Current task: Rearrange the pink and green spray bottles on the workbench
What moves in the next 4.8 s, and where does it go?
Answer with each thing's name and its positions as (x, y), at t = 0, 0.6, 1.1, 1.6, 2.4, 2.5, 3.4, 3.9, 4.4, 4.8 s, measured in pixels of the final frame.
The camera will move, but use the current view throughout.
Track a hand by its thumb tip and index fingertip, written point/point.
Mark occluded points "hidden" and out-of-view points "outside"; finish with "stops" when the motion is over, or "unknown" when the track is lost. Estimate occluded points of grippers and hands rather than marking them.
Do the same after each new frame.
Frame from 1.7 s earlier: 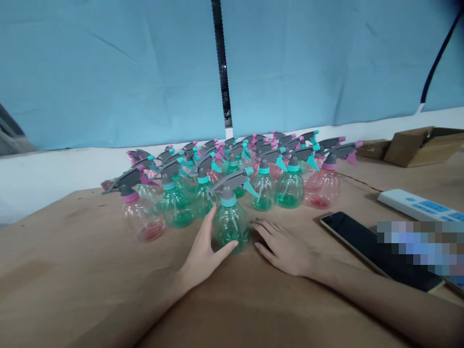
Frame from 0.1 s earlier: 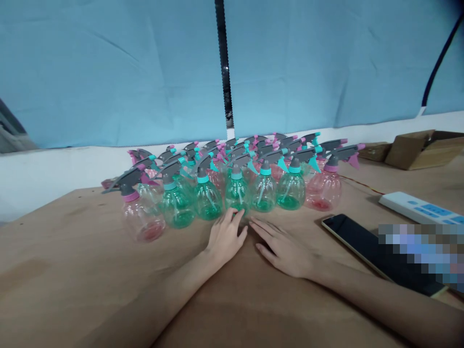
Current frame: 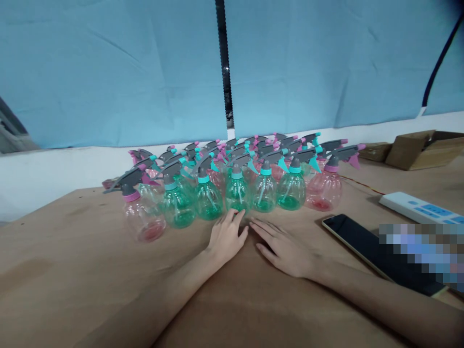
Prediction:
green spray bottle: (265, 188) (265, 188) (265, 188) (265, 188) (265, 188) (265, 188) (265, 188) (267, 187) (262, 205) (237, 216)
left hand: (245, 227)/(246, 212) (240, 257)/(245, 232) stops
right hand: (258, 246)/(249, 225) (255, 250)/(245, 232) (256, 253)/(245, 235) (256, 253)/(245, 234) (256, 253)/(245, 233) (256, 254)/(245, 233) (257, 251)/(245, 235) (258, 251)/(245, 235) (259, 267)/(242, 262) (263, 269)/(245, 272)

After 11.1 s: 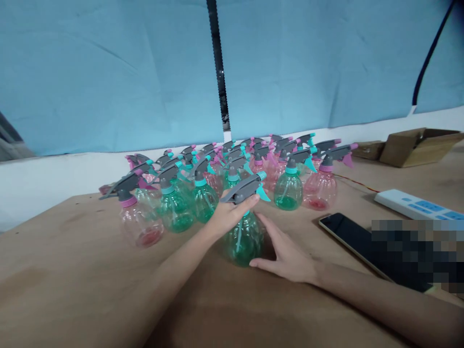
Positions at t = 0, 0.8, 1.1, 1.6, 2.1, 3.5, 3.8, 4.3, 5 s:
green spray bottle: (245, 230) (265, 200) (267, 195) (263, 189) stops
left hand: (259, 196)/(260, 194) (256, 248)/(251, 220) (257, 249)/(256, 232) (258, 250)/(257, 232) (257, 253)/(258, 233) unknown
right hand: (252, 260)/(253, 213) (266, 221)/(277, 189) (271, 223)/(261, 198) (270, 226)/(262, 201) (269, 228)/(265, 203) (259, 248)/(248, 233) stops

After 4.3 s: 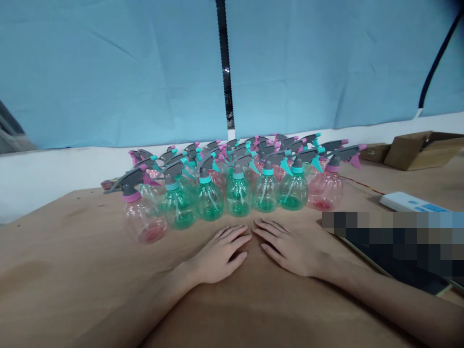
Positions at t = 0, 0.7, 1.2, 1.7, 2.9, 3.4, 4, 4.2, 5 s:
green spray bottle: (294, 186) (294, 186) (294, 186) (294, 186) (290, 210) (246, 235) (243, 238) (242, 238) (237, 236)
left hand: (246, 255)/(254, 238) (246, 254)/(254, 237) (245, 252)/(253, 239) (245, 251)/(252, 242) (246, 255)/(250, 229) (246, 259)/(233, 210) (260, 228)/(263, 185) unknown
right hand: (263, 247)/(252, 230) (263, 246)/(252, 231) (263, 246)/(252, 232) (313, 174)/(318, 160) (311, 187)/(317, 185) (271, 234)/(266, 234) (265, 249)/(253, 240) stops

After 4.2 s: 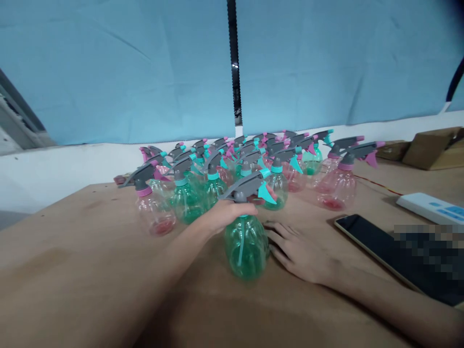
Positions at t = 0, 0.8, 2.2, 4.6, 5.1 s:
green spray bottle: (248, 234) (243, 233) (243, 232) (305, 185) (305, 186)
right hand: (271, 247)/(259, 235) (272, 248)/(259, 236) (272, 248)/(260, 236) (296, 195)/(315, 171) (276, 245)/(277, 214)

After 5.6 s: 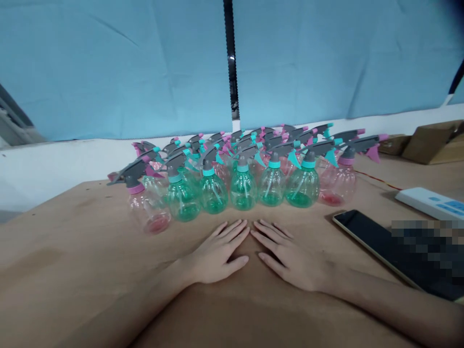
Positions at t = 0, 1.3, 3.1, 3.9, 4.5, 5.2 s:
pink spray bottle: (339, 179) (339, 179) (363, 183) (247, 216) (241, 218) (235, 227)
right hand: (260, 255)/(248, 231) (261, 255)/(249, 233) (336, 194)/(366, 165) (248, 244)/(260, 199) (261, 252)/(257, 219) (262, 253)/(258, 223)

